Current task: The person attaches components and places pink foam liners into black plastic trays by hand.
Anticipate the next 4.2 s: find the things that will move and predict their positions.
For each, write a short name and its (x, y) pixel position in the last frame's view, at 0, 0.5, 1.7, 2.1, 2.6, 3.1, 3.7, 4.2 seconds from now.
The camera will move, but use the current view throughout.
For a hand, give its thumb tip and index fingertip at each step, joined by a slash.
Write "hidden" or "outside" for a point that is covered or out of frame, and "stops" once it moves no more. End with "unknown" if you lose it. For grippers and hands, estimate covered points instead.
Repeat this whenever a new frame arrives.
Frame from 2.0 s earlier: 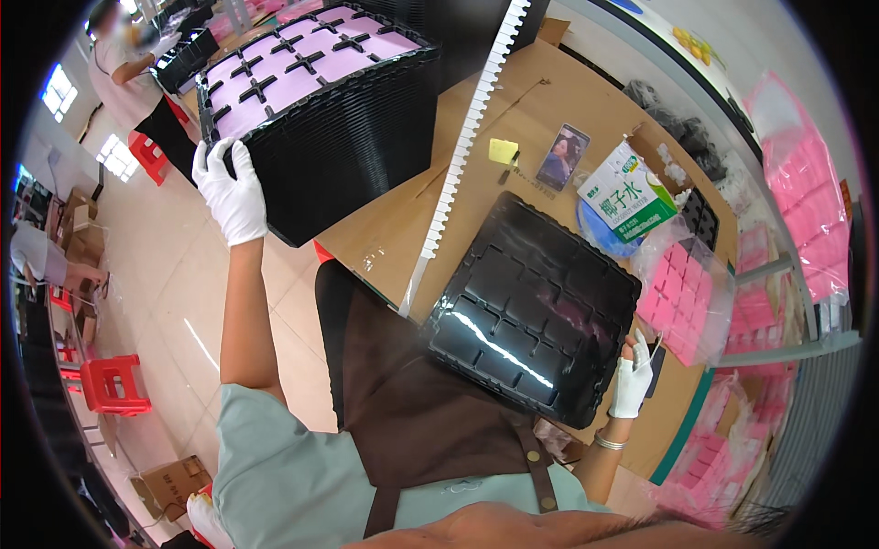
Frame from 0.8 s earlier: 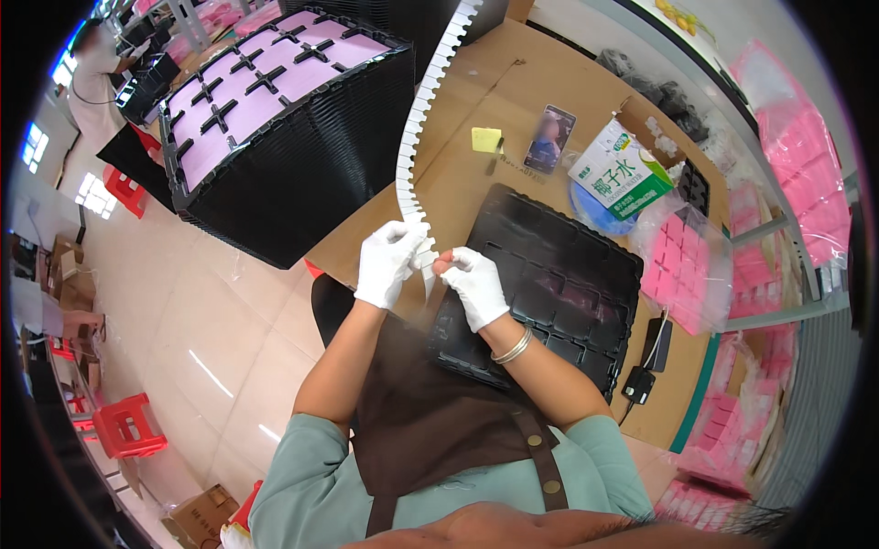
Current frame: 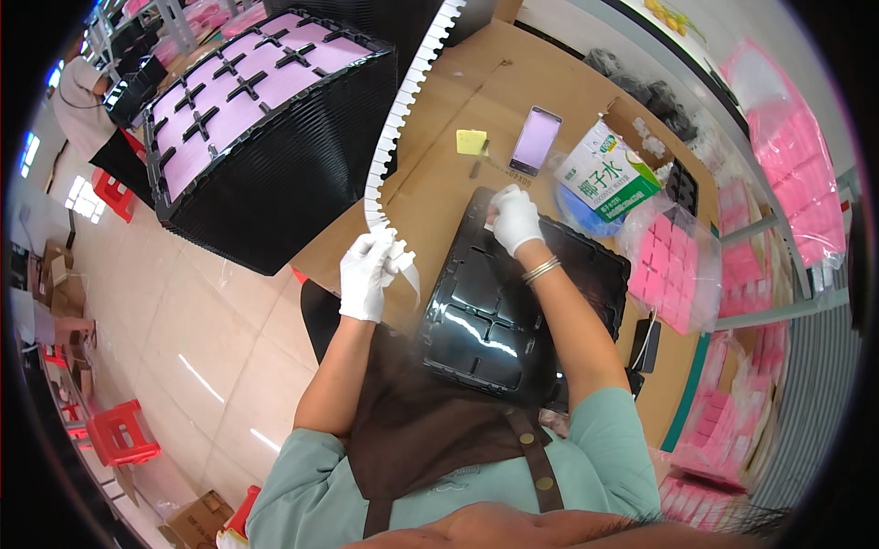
white adhesive tab strip: (386, 144) (391, 152) (389, 166) (406, 134) (434, 131) (422, 139) (413, 148) (425, 142)
small white adhesive tab: hidden (424, 263) (448, 330) stops
small white adhesive tab: hidden hidden (428, 271) (549, 279) (609, 281) stops
small white adhesive tab: hidden hidden hidden hidden hidden (459, 262) (593, 330) (578, 378)
left hand: (387, 234)/(394, 237) (413, 244)/(418, 247) (413, 243)/(418, 247) (404, 237)/(408, 228) (433, 236)/(437, 234) (453, 249)/(451, 254) (408, 245)/(416, 237) (415, 244)/(420, 238)
right hand: (496, 219)/(498, 217) (433, 271)/(433, 265) (433, 278)/(435, 272) (549, 280)/(554, 275) (608, 277)/(620, 261) (467, 271)/(466, 266) (601, 327)/(604, 321) (588, 375)/(590, 372)

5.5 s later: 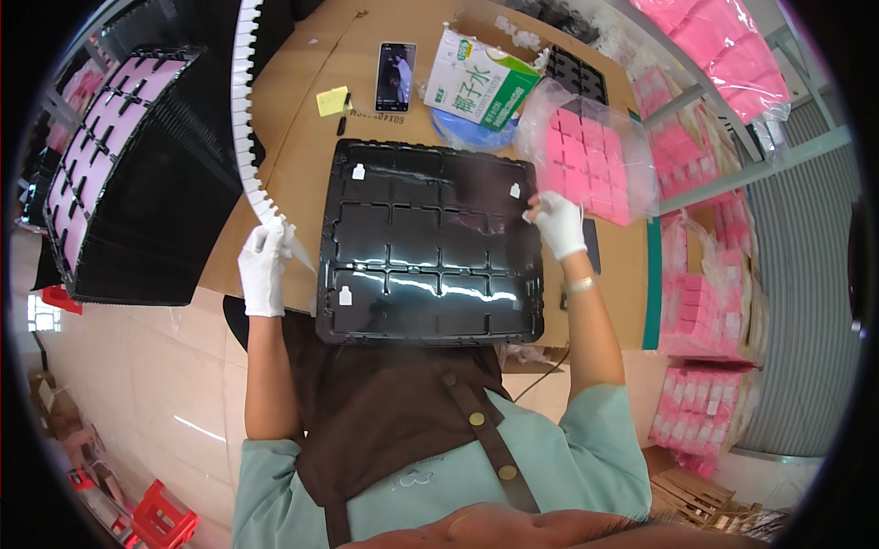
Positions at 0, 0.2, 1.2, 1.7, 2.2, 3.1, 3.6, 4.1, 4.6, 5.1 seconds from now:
white adhesive tab strip: (242, 124) (238, 123) (260, 120) (253, 128) (265, 147) (274, 90) stops
left hand: (277, 222)/(285, 225) (277, 224)/(287, 228) (289, 220)/(293, 219) (285, 227)/(291, 226) (289, 222)/(293, 220) (239, 266)/(231, 258) (239, 274)/(236, 268) (251, 262)/(251, 255) (246, 254)/(260, 233) (346, 233)/(392, 252)
right hand: (538, 214)/(534, 212) (521, 189)/(522, 189) (392, 170)/(390, 168) (377, 167)/(376, 168) (371, 279)/(364, 278) (535, 35)/(534, 37) (574, 89)/(569, 84) (548, 160)/(549, 162) (560, 157)/(553, 151) (415, 293)/(414, 283)

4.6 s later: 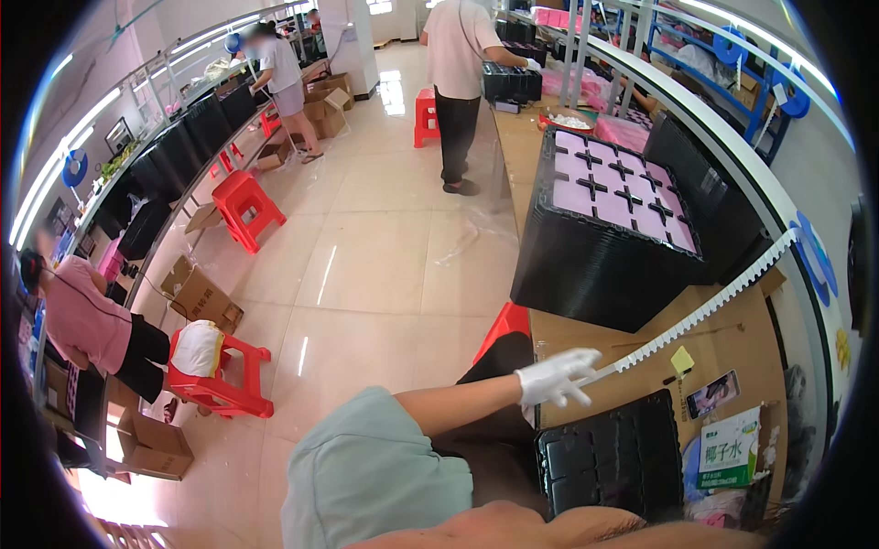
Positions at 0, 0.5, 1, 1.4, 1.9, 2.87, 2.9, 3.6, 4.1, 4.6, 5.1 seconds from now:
black plastic tray: (610, 460) (610, 460) (610, 460) (610, 460) (610, 460) (610, 460) (610, 460) (610, 460) (612, 478) (675, 356) (614, 185)
pink foam liner: hidden (640, 475) (624, 470) (629, 483) (615, 485) (610, 485) (610, 484) (616, 483) (616, 479) (682, 360) (616, 182)
left hand: (594, 358)/(598, 358) (617, 422)/(602, 458) (610, 440)/(607, 437) (629, 422)/(626, 422) (582, 435)/(607, 400) (628, 435)/(641, 421) (625, 433)/(635, 420) (519, 471)/(553, 453) (566, 427)/(567, 414) (578, 307)/(576, 283) (525, 170)/(524, 176)
right hand: (689, 536)/(692, 528) (586, 486)/(589, 483) (664, 519)/(662, 523) outside outside (630, 515)/(662, 518) (628, 518)/(660, 519) outside outside outside (613, 531)/(622, 529)

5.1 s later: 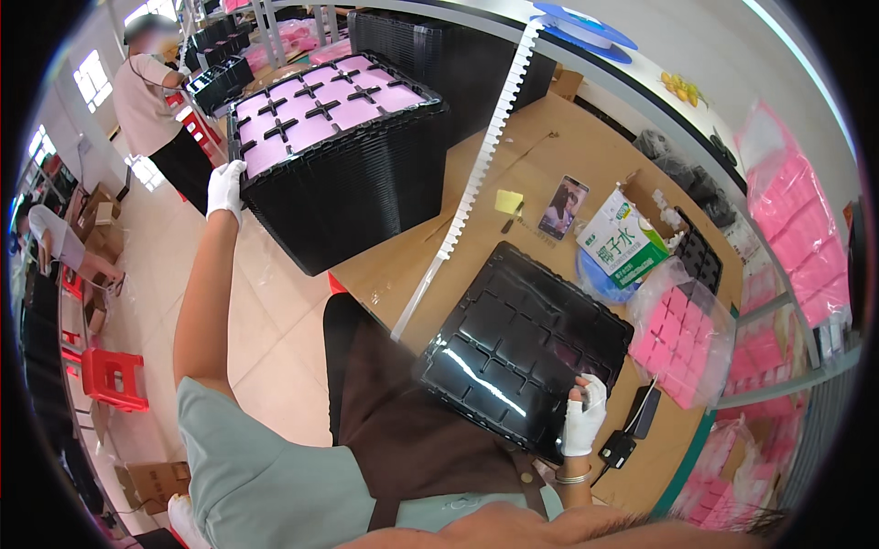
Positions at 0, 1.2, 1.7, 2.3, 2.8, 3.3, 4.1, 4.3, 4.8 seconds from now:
white adhesive tab strip: (488, 151) (456, 173) (462, 175) (440, 175) (465, 181) (432, 179) (474, 175) (446, 154) (470, 165)
small white adhesive tab: hidden (464, 272) (482, 286) (508, 276) stops
small white adhesive tab: hidden hidden hidden hidden (467, 267) (451, 359) stops
small white adhesive tab: hidden hidden hidden hidden hidden hidden (478, 272) (557, 308) (610, 341)
left hand: (241, 162)/(244, 167) (463, 241)/(462, 248) (452, 240)/(460, 241) (441, 241)/(447, 249) (460, 247)/(466, 250) (439, 241)/(444, 240) (470, 246)/(478, 243) (444, 235)/(451, 233) (476, 250)/(481, 248)
right hand: (572, 389)/(580, 380) (478, 279)/(476, 270) (491, 280)/(494, 275) (509, 269)/(525, 258) (471, 280)/(475, 275) (458, 362)/(461, 358) (483, 283)/(488, 284) (566, 312)/(569, 309) (610, 335)/(626, 324)

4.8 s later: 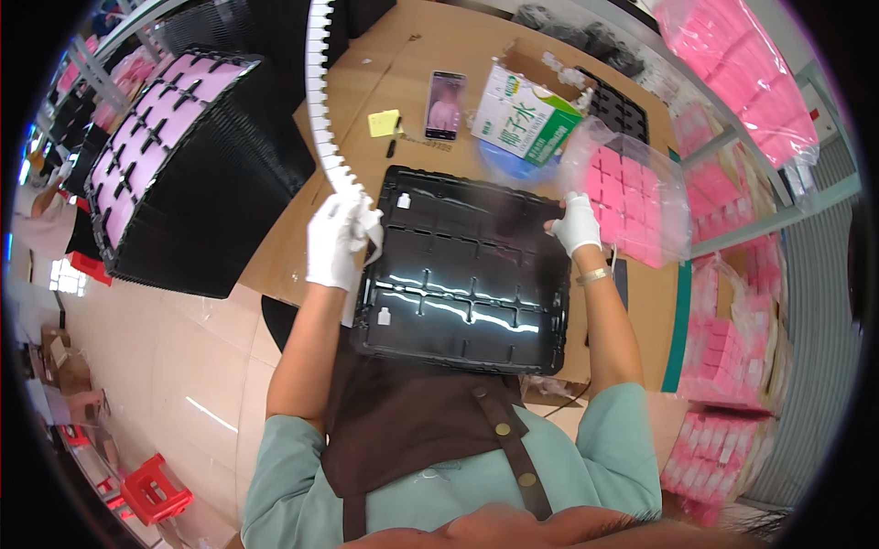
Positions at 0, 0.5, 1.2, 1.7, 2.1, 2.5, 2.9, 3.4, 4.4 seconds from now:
white adhesive tab strip: (317, 110) (322, 112) (304, 110) (302, 115) (336, 125) stops
small white adhesive tab: hidden (375, 212) (540, 341) (550, 341) hidden hidden hidden hidden hidden
left hand: (355, 197)/(362, 192) (363, 200)/(370, 205) (322, 202)/(332, 192) (320, 205)/(329, 205) (308, 234)/(305, 226) (358, 296)/(354, 287) (364, 311)/(355, 298) (376, 309)/(366, 297) (371, 305)/(366, 294)
right hand: (548, 222)/(561, 205) (382, 223)/(384, 218) (551, 334)/(547, 331) (558, 333)/(562, 328) (561, 229)/(557, 230) (556, 229)/(559, 229) (558, 220)/(555, 219) (420, 198)/(418, 201) (404, 300)/(403, 299)

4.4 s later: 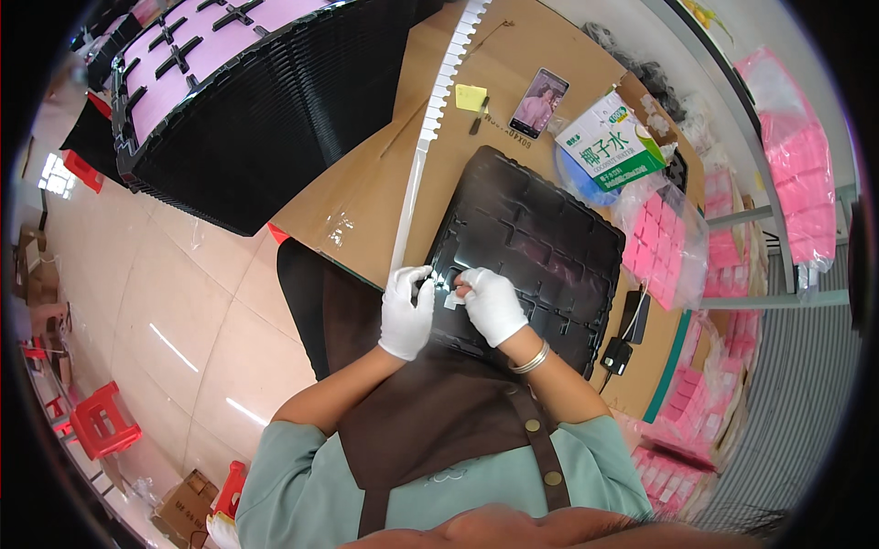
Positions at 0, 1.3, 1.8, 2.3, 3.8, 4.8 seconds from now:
pink foam liner: hidden (652, 240) (653, 237) (559, 238) (530, 269) (528, 272)
left hand: (429, 284)/(427, 271) (302, 249)/(297, 239) (398, 203)/(399, 195) (498, 195)/(536, 225) (449, 266)/(430, 214) (499, 222)/(500, 187)
right hand: (465, 286)/(462, 285) (662, 212)/(662, 212) (671, 256)/(671, 252) (526, 292)/(524, 289) (571, 335)/(584, 316) (566, 263)/(601, 241)

